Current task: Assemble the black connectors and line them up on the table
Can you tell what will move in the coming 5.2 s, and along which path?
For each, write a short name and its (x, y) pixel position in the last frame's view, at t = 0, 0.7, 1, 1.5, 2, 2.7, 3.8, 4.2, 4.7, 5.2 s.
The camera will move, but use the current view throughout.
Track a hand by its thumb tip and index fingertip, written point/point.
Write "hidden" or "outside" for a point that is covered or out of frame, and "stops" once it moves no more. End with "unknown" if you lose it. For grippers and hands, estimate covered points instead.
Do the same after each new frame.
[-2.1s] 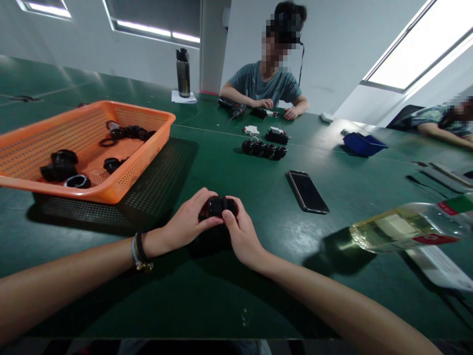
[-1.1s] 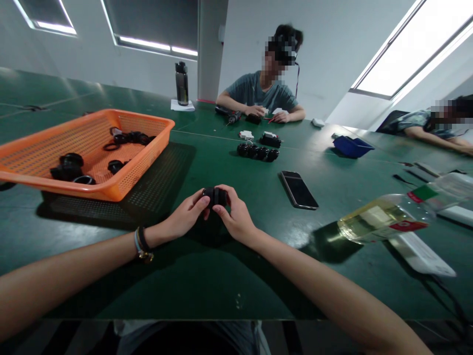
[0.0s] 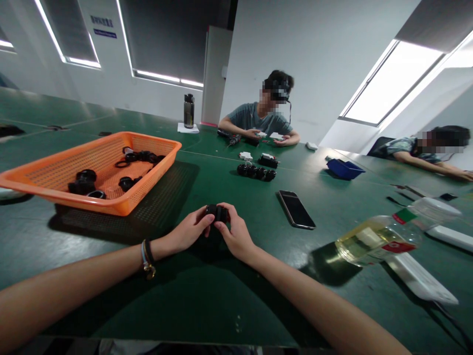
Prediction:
left hand: (215, 215)/(213, 222) (219, 221)/(214, 221) (220, 224)/(214, 220) (215, 216)/(213, 224) (217, 221)/(215, 222) (220, 229)/(215, 220) (217, 220)/(213, 225) (217, 229)/(214, 225) (220, 234)/(215, 221) (214, 217)/(214, 220)
right hand: (215, 222)/(216, 208) (218, 219)/(216, 213) (219, 216)/(215, 218) (214, 224)/(217, 209) (216, 225)/(217, 212) (218, 222)/(215, 218) (216, 224)/(216, 211) (216, 226)/(216, 216) (218, 223)/(213, 222) (216, 220)/(216, 212)

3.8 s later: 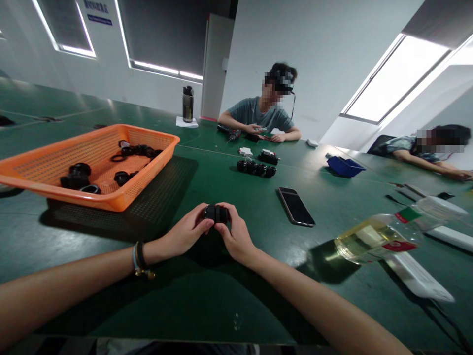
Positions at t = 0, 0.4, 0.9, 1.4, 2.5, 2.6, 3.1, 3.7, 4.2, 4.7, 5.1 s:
left hand: (216, 217)/(212, 222) (216, 226)/(212, 221) (219, 231)/(214, 218) (213, 214)/(212, 216) (217, 219)/(213, 223) (217, 219)/(214, 221) (220, 227)/(214, 218) (216, 215)/(212, 223) (218, 221)/(215, 223) (219, 228)/(214, 218) (218, 222)/(214, 216)
right hand: (214, 221)/(215, 208) (215, 223)/(215, 213) (216, 220)/(212, 219) (214, 217)/(215, 208) (215, 222)/(215, 211) (215, 221)/(215, 211) (217, 219)/(212, 217) (217, 221)/(216, 207) (219, 223)/(217, 210) (218, 218)/(214, 215) (217, 215)/(215, 211)

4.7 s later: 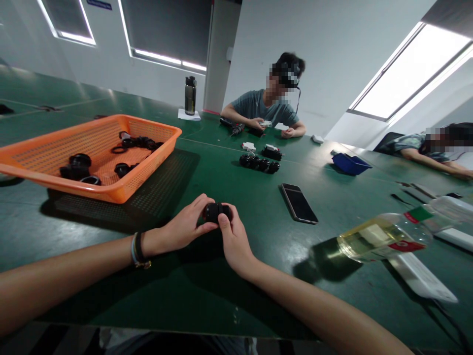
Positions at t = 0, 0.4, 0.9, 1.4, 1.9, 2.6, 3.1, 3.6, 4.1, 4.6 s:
black round connector: (222, 212) (222, 208) (219, 210) (218, 211) (219, 210) (221, 212) (217, 212) (219, 212) (220, 210) (222, 202)
left hand: (221, 223)/(215, 213) (220, 217)/(215, 211) (219, 214)/(218, 216) (214, 195)/(215, 218) (211, 199)/(214, 211) (218, 203)/(216, 211) (214, 197)/(216, 214) (210, 201)/(214, 214) (215, 199)/(215, 209) (212, 192)/(213, 195)
right hand: (220, 213)/(216, 209) (219, 209)/(217, 206) (226, 202)/(219, 207) (222, 206)/(216, 207) (227, 204)/(221, 208) (225, 203)/(219, 210) (224, 207)/(219, 209) (226, 205)/(222, 210) (225, 200)/(220, 208) (215, 208)/(216, 195)

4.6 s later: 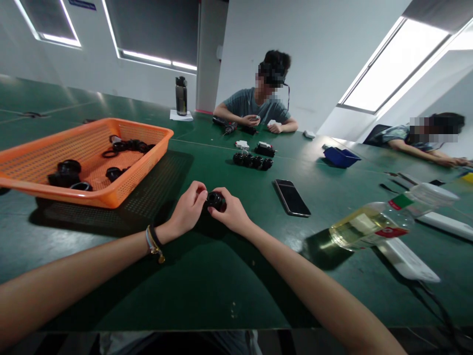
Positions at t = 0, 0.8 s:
black round connector: (217, 201) (275, 165)
left hand: (206, 192)/(207, 195) (215, 216)/(215, 217)
right hand: (210, 208)/(210, 195) (271, 167)/(279, 166)

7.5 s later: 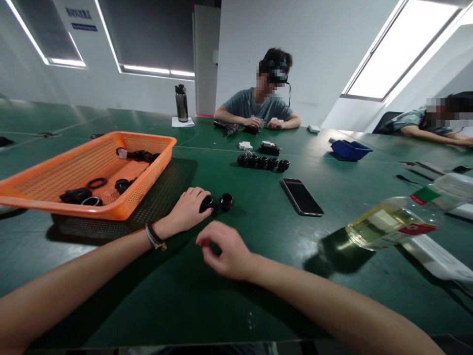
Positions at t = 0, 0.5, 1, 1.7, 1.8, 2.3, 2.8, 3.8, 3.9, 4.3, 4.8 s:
left hand: (210, 208)/(210, 197) (214, 209)/(212, 202) (213, 202)/(212, 192) (217, 210)/(219, 194) (218, 210)/(220, 195) stops
right hand: (204, 252)/(196, 252) (222, 206)/(224, 197) (230, 199)/(231, 195) (227, 203)/(228, 199) (228, 203)/(229, 198) (224, 208)/(224, 198) (224, 212)/(222, 200) stops

